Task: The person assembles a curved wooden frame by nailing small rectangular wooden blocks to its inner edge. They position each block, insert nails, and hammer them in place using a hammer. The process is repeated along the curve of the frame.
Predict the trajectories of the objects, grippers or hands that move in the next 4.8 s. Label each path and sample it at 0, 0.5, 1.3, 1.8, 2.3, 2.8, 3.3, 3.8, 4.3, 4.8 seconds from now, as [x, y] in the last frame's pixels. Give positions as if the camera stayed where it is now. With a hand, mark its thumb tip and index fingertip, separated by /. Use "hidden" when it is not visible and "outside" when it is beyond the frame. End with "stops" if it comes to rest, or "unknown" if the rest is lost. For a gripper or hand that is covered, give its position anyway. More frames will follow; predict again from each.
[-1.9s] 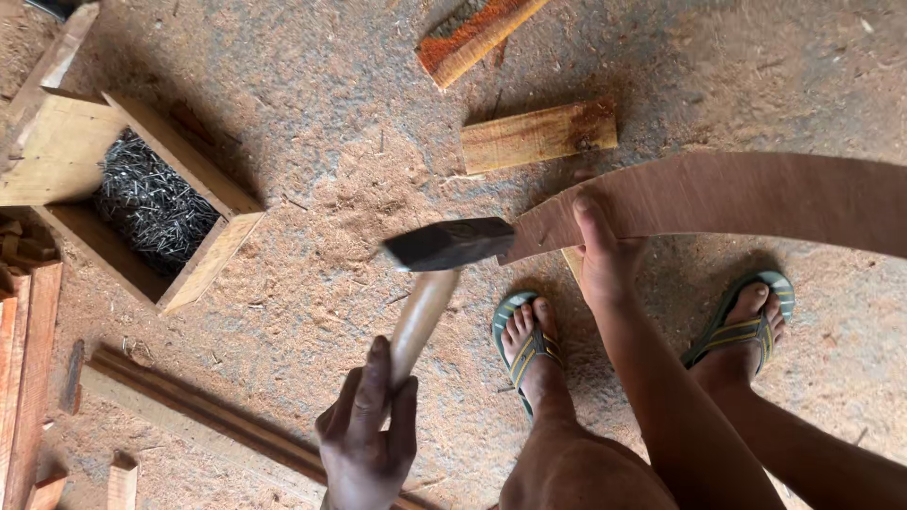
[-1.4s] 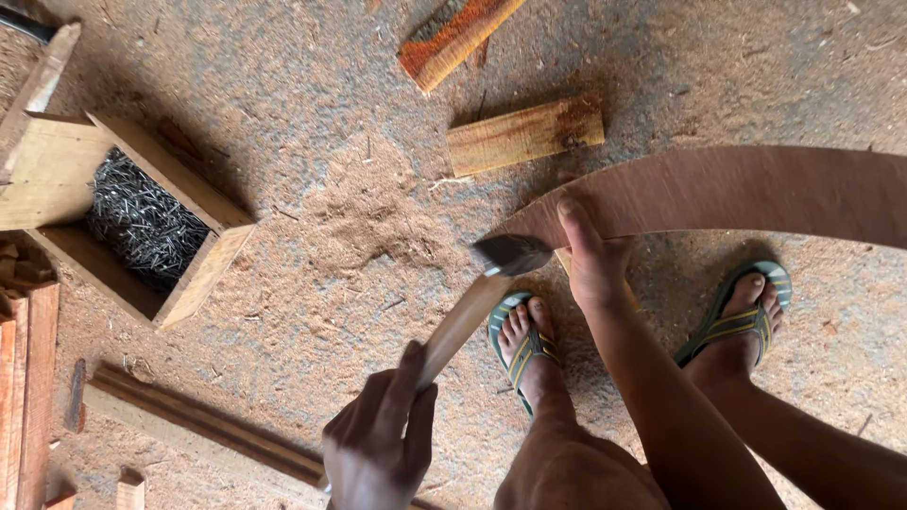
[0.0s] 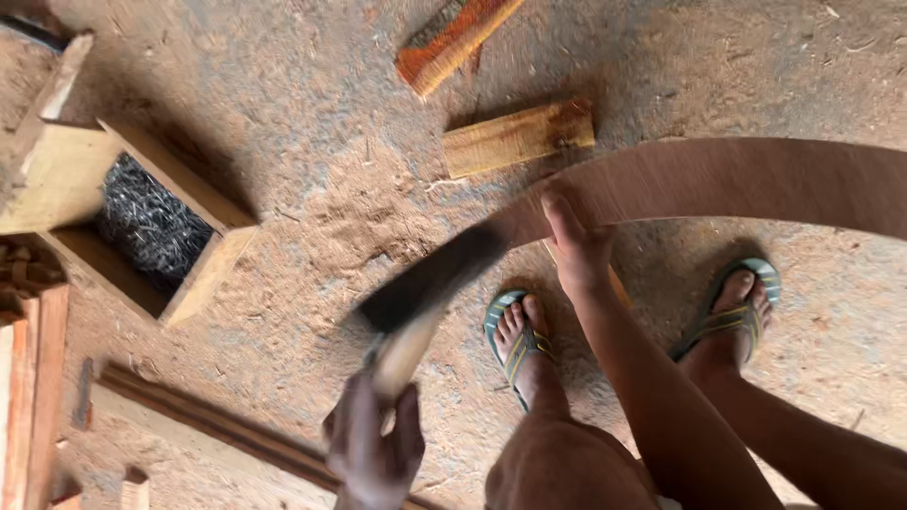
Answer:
wooden-handled hammer: [404, 347] [456, 306] [398, 297] [412, 274] stops
curved plywood strip: [758, 178] [772, 177] [773, 151] [774, 120] [743, 107] [724, 111] [732, 117] [742, 122] [770, 156] [804, 176]
yellow wooden block: hidden hidden [513, 241] [524, 248] [556, 260] [567, 243] [544, 275] [557, 267] [581, 278] [549, 255]
left hand: [410, 379]/[379, 356] [420, 360]/[415, 325] [411, 321]/[396, 301] [549, 260]/[520, 238] [593, 263]/[553, 246] [574, 237]/[556, 239] [553, 232]/[547, 232] [544, 236]/[533, 225] [543, 233]/[545, 213] [578, 259]/[567, 224]
right hand: [553, 204]/[558, 193] [549, 200]/[556, 191] [557, 182]/[571, 171] [611, 160]/[607, 153] [577, 206]/[568, 187] [626, 212]/[590, 189] [622, 203]/[587, 195] [604, 207]/[578, 217] [648, 230]/[626, 239] [654, 254]/[639, 246]

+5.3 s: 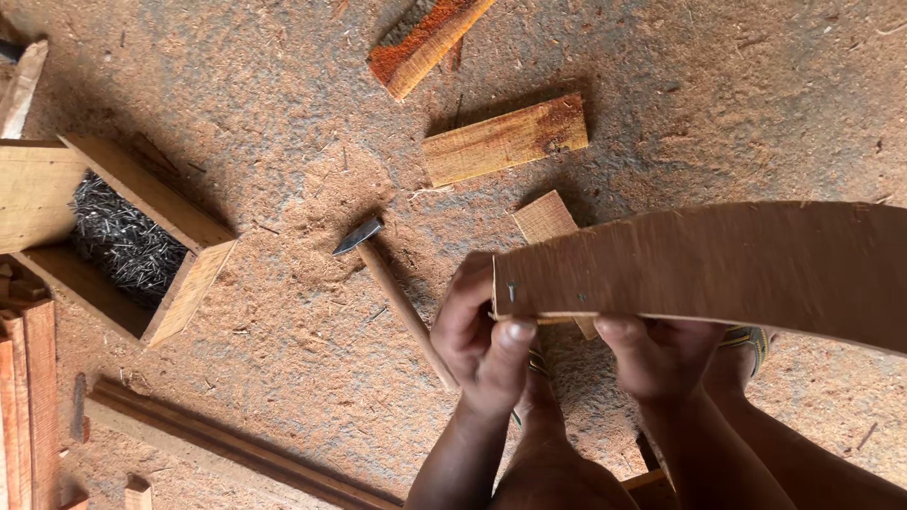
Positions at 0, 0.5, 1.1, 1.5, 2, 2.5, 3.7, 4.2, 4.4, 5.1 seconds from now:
wooden-handled hammer: [395, 296] [395, 296] [395, 296] [395, 296] [395, 296] [395, 296] [393, 287] [346, 375] [380, 340] [348, 375]
curved plywood strip: [808, 266] [767, 226] [691, 239] [690, 247] [693, 254] [703, 276] [702, 266] [703, 269] [707, 270] [726, 284]
yellow wooden block: [553, 317] [517, 208] hidden hidden hidden hidden hidden hidden hidden hidden
left hand: [526, 319]/[518, 277] [500, 276]/[502, 234] [435, 279]/[409, 240] [430, 271]/[411, 257] [405, 257]/[395, 251] [405, 253]/[390, 257] [429, 317]/[404, 315] [355, 428]/[307, 404] [356, 424]/[319, 381] [349, 457]/[305, 421]
right hand: [615, 319]/[621, 294] [585, 225]/[590, 229] [512, 236]/[524, 240] [507, 238]/[521, 244] [494, 234]/[506, 243] [500, 232]/[509, 246] [504, 231]/[514, 240] [506, 231]/[513, 230] [499, 234]/[503, 234] [498, 244]/[499, 236]

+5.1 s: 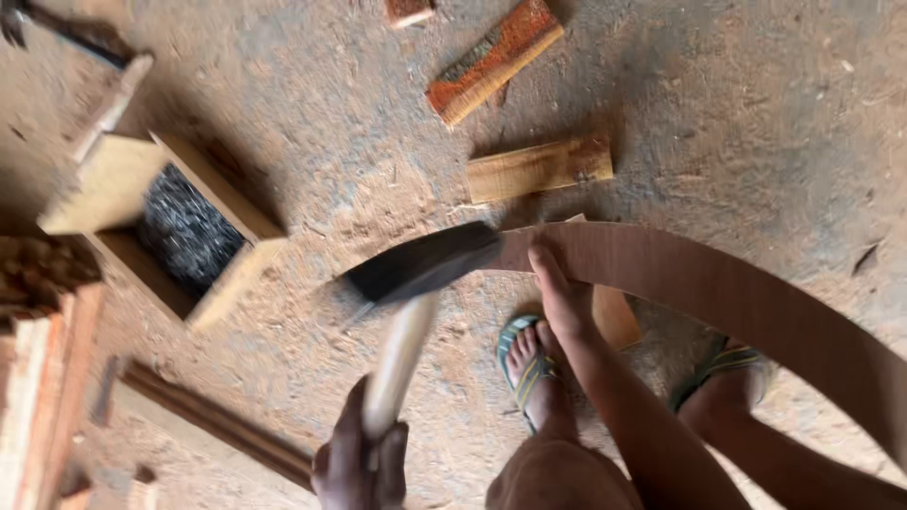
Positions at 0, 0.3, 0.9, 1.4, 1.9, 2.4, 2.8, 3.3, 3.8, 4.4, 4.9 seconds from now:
wooden-handled hammer: [401, 347] [455, 354] [416, 336] [413, 329] [359, 414] [403, 358] [416, 326] [423, 344] [425, 341] [439, 362] [439, 362]
curved plywood strip: [744, 295] [742, 294] [738, 289] [743, 295] [742, 289] [742, 292] [744, 284] [748, 244] [774, 198] [729, 248] [798, 258]
yellow wooden block: hidden hidden hidden hidden hidden hidden hidden [496, 257] [507, 265] [516, 274] [526, 283]
left hand: [395, 422]/[360, 384] [422, 424]/[407, 374] [392, 417]/[363, 380] [404, 415]/[369, 381] [389, 431]/[358, 399] [403, 401]/[372, 373] [412, 387]/[386, 358] [441, 379]/[436, 373] [437, 368]/[407, 354] [484, 275]/[482, 266] [549, 276]/[539, 275]
right hand: [536, 251]/[537, 245] [536, 245]/[535, 239] [536, 249]/[541, 256] [536, 251]/[540, 241] [536, 245]/[540, 241] [528, 244]/[530, 237] [529, 242]/[538, 232] [548, 268]/[557, 261] [550, 270]/[560, 264] [522, 285]/[547, 276] [596, 309]/[601, 287]

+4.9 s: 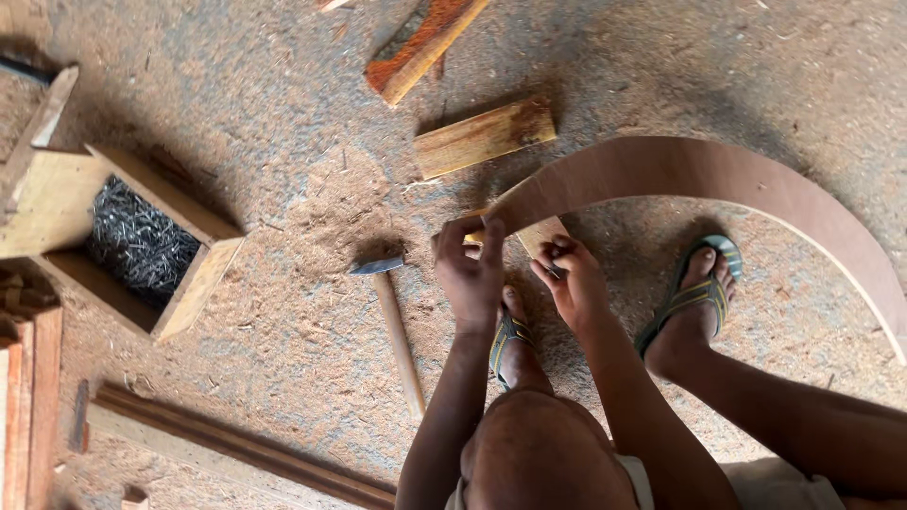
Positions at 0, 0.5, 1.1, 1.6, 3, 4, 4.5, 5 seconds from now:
curved plywood strip: [716, 170] [726, 175] [691, 194] [670, 210] [435, 168] [391, 175] [441, 177] [483, 134]
yellow wooden block: [475, 234] hidden hidden hidden [250, 352] [265, 432] [342, 423] [432, 324]
left hand: [496, 224]/[487, 225] [484, 222]/[478, 216] [431, 249]/[429, 239] [411, 233]/[422, 229] [154, 381]/[180, 371] [160, 428]/[147, 421] [542, 278]/[523, 233] [529, 237]/[494, 198]
right hand: [551, 257]/[553, 235] [544, 237]/[541, 228] [497, 274]/[497, 261] [510, 250]/[502, 245] [712, 216]/[679, 206] [706, 161]/[689, 163] [697, 179]/[678, 187] [698, 164]/[671, 187]

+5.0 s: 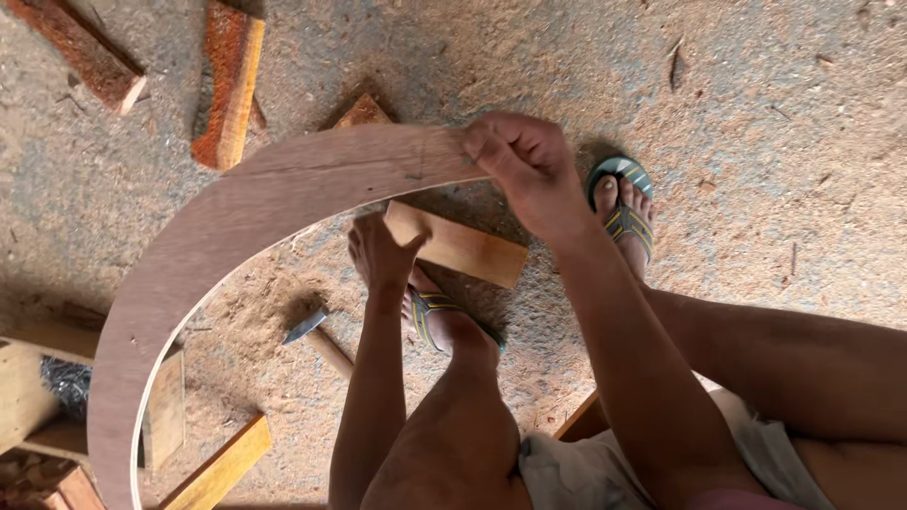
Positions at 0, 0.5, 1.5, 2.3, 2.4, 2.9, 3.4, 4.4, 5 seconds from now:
curved plywood strip: [206, 234] [203, 248] [186, 242] [168, 240] [172, 240] [200, 230] [237, 227] [237, 224] [282, 198]
yellow wooden block: [220, 468] [215, 493] [157, 499] [122, 497] [126, 497] [220, 429] [248, 414] [251, 415] [324, 400]
smooth tan wooden block: [455, 245] [462, 255] [397, 290] [406, 320] [403, 319] [429, 225] [472, 194] [479, 186] [435, 196]
left hand: [430, 234]/[378, 211] [458, 265]/[455, 223] [392, 314]/[372, 292] [386, 328]/[379, 299] [392, 325]/[376, 301] [429, 242]/[409, 216] [458, 210]/[445, 181] [463, 199]/[452, 161] [440, 219]/[420, 174]
right hand: [477, 138]/[472, 167] [484, 153]/[482, 184] [472, 143]/[474, 167] [456, 140]/[463, 176] [460, 142]/[469, 177] [478, 137]/[477, 157] [501, 135]/[490, 146] [507, 132]/[500, 152] [473, 148]/[457, 154]

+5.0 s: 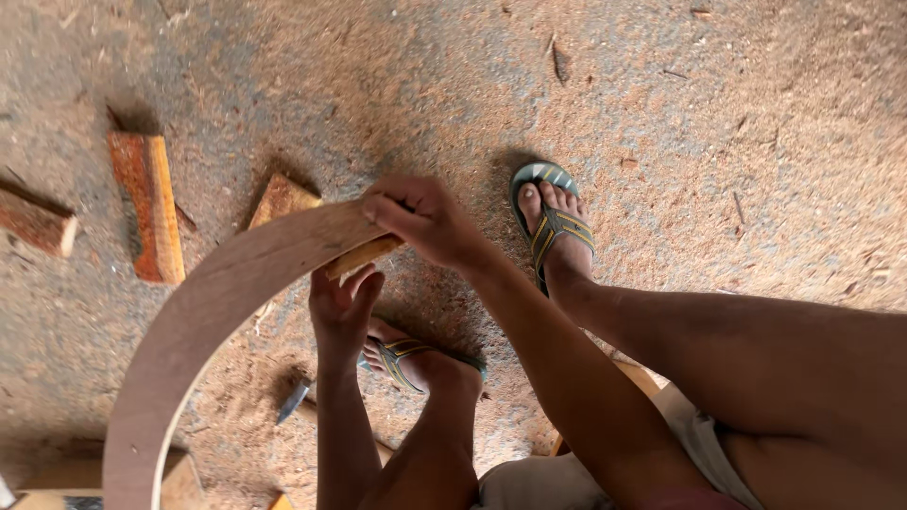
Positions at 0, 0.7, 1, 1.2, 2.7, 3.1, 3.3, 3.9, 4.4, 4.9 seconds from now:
curved plywood strip: [191, 319] [195, 320] [171, 346] [160, 354] [145, 367] [149, 363] [155, 347] [140, 338] [142, 331] [126, 336]
yellow wooden block: [282, 503] outside outside outside outside outside outside outside outside outside
smooth tan wooden block: [363, 255] [365, 287] [364, 341] [354, 342] [339, 323] [383, 276] [401, 269] [404, 252] stops
left hand: [375, 275]/[343, 239] [342, 305]/[332, 284] [271, 410]/[271, 367] [245, 421]/[254, 377] [327, 396]/[256, 377] [386, 302]/[361, 288] [367, 283]/[350, 270] outside/[461, 479] [301, 278]/[246, 270] [286, 288]/[258, 292]
right hand: [371, 208]/[362, 216] [364, 212]/[354, 218] [357, 218]/[356, 230] [364, 216]/[362, 229] [368, 188]/[377, 212] [379, 182]/[397, 207] [378, 176]/[387, 201] [363, 157]/[378, 187] [363, 164]/[365, 178] [345, 169]/[353, 190]

